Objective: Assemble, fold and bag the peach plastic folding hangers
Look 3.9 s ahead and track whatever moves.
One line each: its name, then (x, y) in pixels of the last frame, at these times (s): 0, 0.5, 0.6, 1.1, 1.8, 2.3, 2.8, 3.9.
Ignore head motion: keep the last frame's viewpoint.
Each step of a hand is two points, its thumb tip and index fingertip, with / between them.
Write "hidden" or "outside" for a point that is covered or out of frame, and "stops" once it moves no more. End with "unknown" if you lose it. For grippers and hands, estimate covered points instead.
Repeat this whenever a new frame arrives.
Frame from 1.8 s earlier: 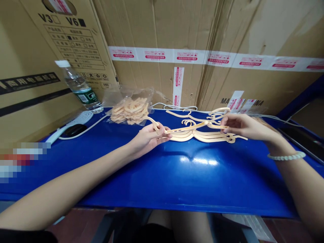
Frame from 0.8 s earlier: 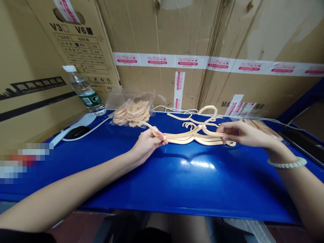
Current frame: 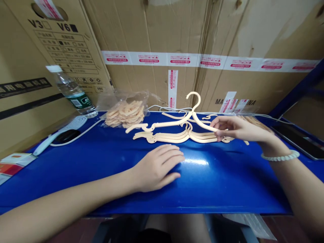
peach folding hanger: (190, 115) (188, 140) (189, 140) (189, 139) (190, 138) stops
left hand: (179, 172)/(185, 159) (180, 182)/(183, 159) (180, 181)/(183, 158) (179, 180)/(183, 157) (177, 178)/(184, 156) (177, 174)/(182, 155) (178, 172)/(182, 158) (177, 170)/(182, 159)
right hand: (215, 134)/(212, 130) (216, 146)/(216, 147) (217, 146)/(217, 147) (218, 142)/(217, 143) (219, 139)/(218, 140) (219, 139)/(221, 140) (219, 143)/(221, 145) (222, 139)/(224, 141)

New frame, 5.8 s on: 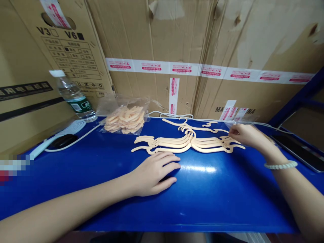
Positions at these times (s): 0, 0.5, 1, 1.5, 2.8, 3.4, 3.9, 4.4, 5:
small peach hanger end piece: (209, 125) (209, 125) (209, 125) (209, 125) (205, 125) (205, 123) (200, 131) (159, 149) (146, 144)
left hand: (175, 179)/(181, 169) (175, 177)/(181, 169) (174, 176)/(181, 169) (174, 176)/(180, 170) (175, 176)/(181, 171) (175, 176)/(182, 172) (180, 170)/(186, 156) (179, 156)/(172, 154) (171, 150)/(168, 146)
right hand: (231, 134)/(231, 137) (234, 132)/(234, 134) (234, 130)/(228, 130) (231, 130)/(226, 129) (207, 124)/(201, 124) (206, 122)/(201, 123) (199, 128)/(199, 125) (175, 160)/(173, 154) (206, 129)/(203, 128)

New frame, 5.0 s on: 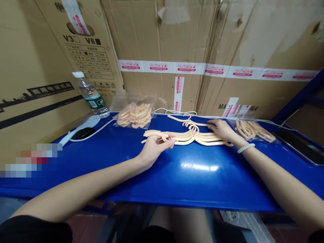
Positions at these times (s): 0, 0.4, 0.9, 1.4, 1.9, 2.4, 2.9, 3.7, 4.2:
peach folding hanger: (189, 121) (193, 116) (199, 119) (203, 121) (201, 123) (202, 123) (199, 124) (200, 115) (194, 144)
small peach hanger end piece: (156, 134) (148, 125) (147, 123) (153, 124) (154, 126) (155, 127) (153, 127) (150, 122) (148, 143)
left hand: (177, 141)/(174, 138) (165, 124)/(162, 125) (164, 123)/(158, 126) (164, 127)/(158, 128) (167, 129)/(159, 131) (167, 130)/(159, 131) (166, 133)/(159, 134) (181, 164)/(186, 160) (183, 172)/(185, 158)
right hand: (209, 124)/(206, 124) (214, 120)/(215, 122) (216, 130)/(215, 131) (218, 130)/(217, 130) (218, 130)/(217, 130) (218, 130)/(217, 130) (217, 131)/(216, 131) (219, 134)/(220, 131) (220, 148)/(221, 148)

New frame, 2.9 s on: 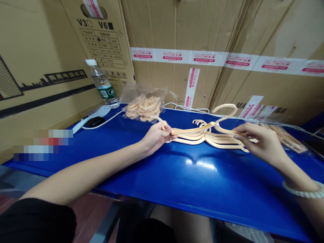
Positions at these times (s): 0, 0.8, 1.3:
peach folding hanger: (215, 124) (216, 114) (205, 146)
small peach hanger end piece: (163, 124) (159, 117) (155, 139)
left hand: (176, 131)/(168, 131) (190, 167)/(196, 164) (191, 176)/(194, 160)
right hand: (235, 135)/(234, 134) (238, 138)/(238, 134) (235, 154)/(237, 154)

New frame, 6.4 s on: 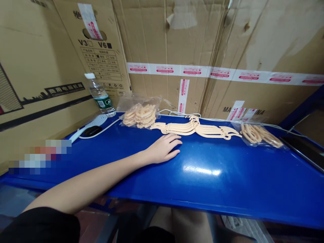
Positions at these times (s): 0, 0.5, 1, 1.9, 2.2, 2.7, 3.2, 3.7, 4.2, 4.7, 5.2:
peach folding hanger: (195, 132) (195, 132) (195, 132) (195, 132) (197, 131) (197, 130) (202, 118) (203, 117) (196, 124) stops
small peach hanger end piece: hidden hidden hidden hidden hidden hidden (161, 127) (161, 125) (176, 125) (171, 136) (172, 136)
left hand: (179, 151)/(183, 145) (180, 151)/(183, 145) (177, 147)/(177, 138) (179, 153)/(184, 147) (180, 156)/(186, 152) (179, 152)/(185, 148) (178, 142)/(180, 136) (172, 133)/(166, 124) (177, 142)/(173, 124) (176, 139)/(177, 133) (176, 139)/(176, 133)

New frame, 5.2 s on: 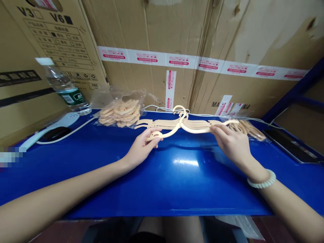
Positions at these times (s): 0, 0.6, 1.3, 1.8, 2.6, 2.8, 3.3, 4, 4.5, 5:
peach folding hanger: (181, 122) (181, 122) (180, 121) (184, 152) (178, 148) (180, 142) (182, 141) (180, 145) (178, 152) (177, 151)
small peach hanger end piece: (157, 134) (157, 134) (156, 133) (165, 139) (172, 138) (175, 132) (180, 131) (178, 135) (175, 142) (175, 142)
left hand: (161, 137)/(162, 131) (161, 138)/(162, 131) (159, 135)/(160, 129) (166, 141)/(165, 131) (168, 143)/(163, 139) (167, 145)/(171, 140) (167, 155)/(180, 140) (169, 158)/(181, 139) (170, 156)/(179, 141) (167, 156)/(171, 153)
right hand: (216, 132)/(209, 129) (212, 130)/(208, 130) (210, 131)/(208, 125) (206, 133)/(211, 131) (192, 158)/(182, 148) (192, 155)/(183, 144) (193, 153)/(185, 143) (191, 159)/(181, 148) (189, 157)/(178, 144) (192, 156)/(184, 155)

